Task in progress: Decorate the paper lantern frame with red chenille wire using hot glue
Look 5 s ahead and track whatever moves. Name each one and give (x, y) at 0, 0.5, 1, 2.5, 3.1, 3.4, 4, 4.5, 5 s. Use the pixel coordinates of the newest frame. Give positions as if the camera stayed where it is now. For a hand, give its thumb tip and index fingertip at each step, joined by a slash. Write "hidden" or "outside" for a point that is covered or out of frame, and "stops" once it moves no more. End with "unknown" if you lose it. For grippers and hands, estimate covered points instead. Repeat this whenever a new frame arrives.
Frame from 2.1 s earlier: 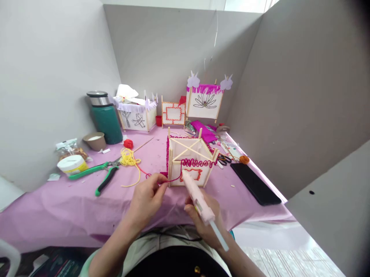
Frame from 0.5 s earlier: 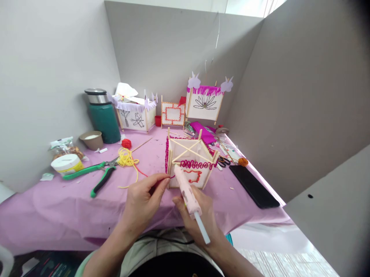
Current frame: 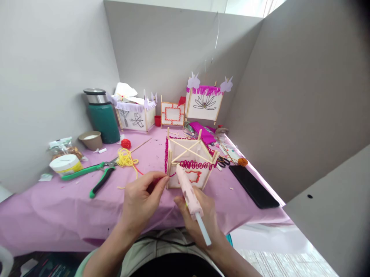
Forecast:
dark red chenille wire: (169, 176) (169, 173) (172, 164) (180, 157) (180, 159) (178, 165) (174, 170) (173, 170) (172, 172)
left hand: (167, 179)/(168, 180) (167, 176)/(168, 177) (169, 166)/(171, 166) (178, 153)/(178, 155) (177, 160)/(179, 159) (174, 168)/(177, 165) (172, 173)/(175, 169) stops
right hand: (176, 197)/(181, 200) (178, 197)/(183, 201) (182, 201)/(184, 200) (181, 203)/(187, 208) (179, 199)/(185, 202) (179, 199)/(185, 204) (180, 199)/(182, 199) (179, 197)/(181, 195) (178, 196)/(180, 196)

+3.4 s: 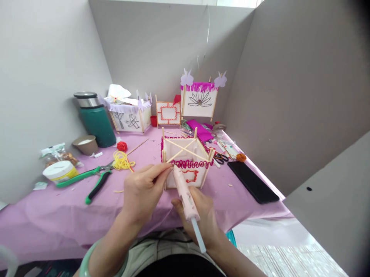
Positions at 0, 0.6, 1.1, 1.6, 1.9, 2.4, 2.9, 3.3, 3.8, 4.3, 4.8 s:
dark red chenille wire: (172, 165) (169, 170) (167, 171) (166, 173) (167, 174) (166, 174) (167, 171) (167, 171) (164, 174) (165, 163) (170, 160)
left hand: (168, 169)/(171, 166) (166, 174)/(170, 170) (166, 173)/(168, 169) (166, 175)/(169, 171) (167, 176)/(169, 171) (167, 177)/(170, 173) (168, 175)/(170, 175) (167, 174)/(170, 174) (164, 177)/(163, 174) (160, 165)/(163, 164) (163, 158)/(167, 161)
right hand: (174, 200)/(182, 204) (175, 200)/(178, 200) (174, 199)/(177, 196) (173, 198)/(175, 197) (175, 198)/(179, 201) (173, 199)/(177, 201) (174, 199)/(179, 202) (173, 200)/(178, 202) (173, 199)/(178, 201) (174, 200)/(178, 201) (174, 201)/(179, 203)

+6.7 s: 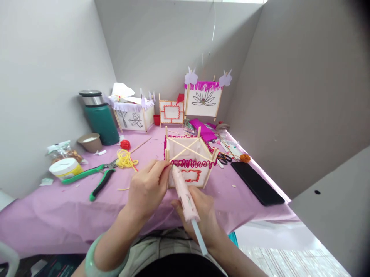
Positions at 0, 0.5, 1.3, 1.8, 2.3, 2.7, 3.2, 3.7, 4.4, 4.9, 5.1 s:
pink hot glue gun: (184, 195) (186, 195) (191, 192) (190, 190) (190, 190) (189, 190) (188, 192) (183, 191) stops
dark red chenille wire: (171, 162) (167, 165) (169, 166) (170, 168) (168, 170) (163, 174) stops
left hand: (169, 167)/(171, 166) (167, 170)/(169, 170) (168, 172)/(170, 181) (169, 172)/(171, 183) (169, 173)/(171, 178) (161, 177)/(162, 179) (160, 171)/(163, 173) stops

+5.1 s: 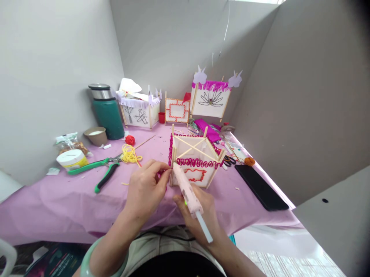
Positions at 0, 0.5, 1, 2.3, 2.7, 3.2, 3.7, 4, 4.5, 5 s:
pink hot glue gun: (187, 190) (187, 190) (190, 194) (187, 196) (186, 192) (187, 195) (184, 193) (183, 192) (180, 194) (178, 192)
dark red chenille wire: (169, 168) (169, 168) (171, 163) (176, 160) (176, 159) (170, 163) stops
left hand: (168, 170)/(171, 172) (168, 170)/(170, 172) (169, 165)/(171, 167) (174, 157)/(176, 159) (173, 158)/(176, 160) (168, 164)/(171, 164) stops
right hand: (175, 194)/(181, 200) (176, 194)/(181, 199) (180, 199)/(183, 203) (178, 202)/(178, 202) (175, 197)/(180, 197) (177, 199)/(181, 202) (172, 199)/(178, 200) (172, 198)/(179, 199) (175, 196)/(180, 201) (171, 197)/(179, 199)

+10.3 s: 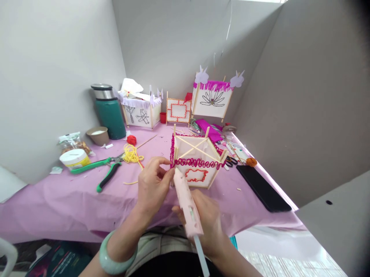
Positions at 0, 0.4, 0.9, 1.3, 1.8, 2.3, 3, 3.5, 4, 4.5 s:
pink hot glue gun: (188, 203) (214, 185) (238, 169) (220, 209) (202, 203) (200, 202) (199, 205) (208, 207) (205, 206) (202, 204)
dark red chenille wire: (171, 168) (171, 173) (184, 179) (184, 178) (185, 179) (184, 180) (184, 178) (185, 173) (188, 163) (190, 162)
left hand: (172, 169)/(169, 165) (173, 176)/(173, 176) (184, 183)/(184, 183) (184, 183)/(184, 185) (184, 183)/(186, 184) (184, 183)/(186, 184) (183, 179)/(185, 180) (184, 174)/(186, 173) (186, 165)/(187, 164) (188, 164)/(189, 163)

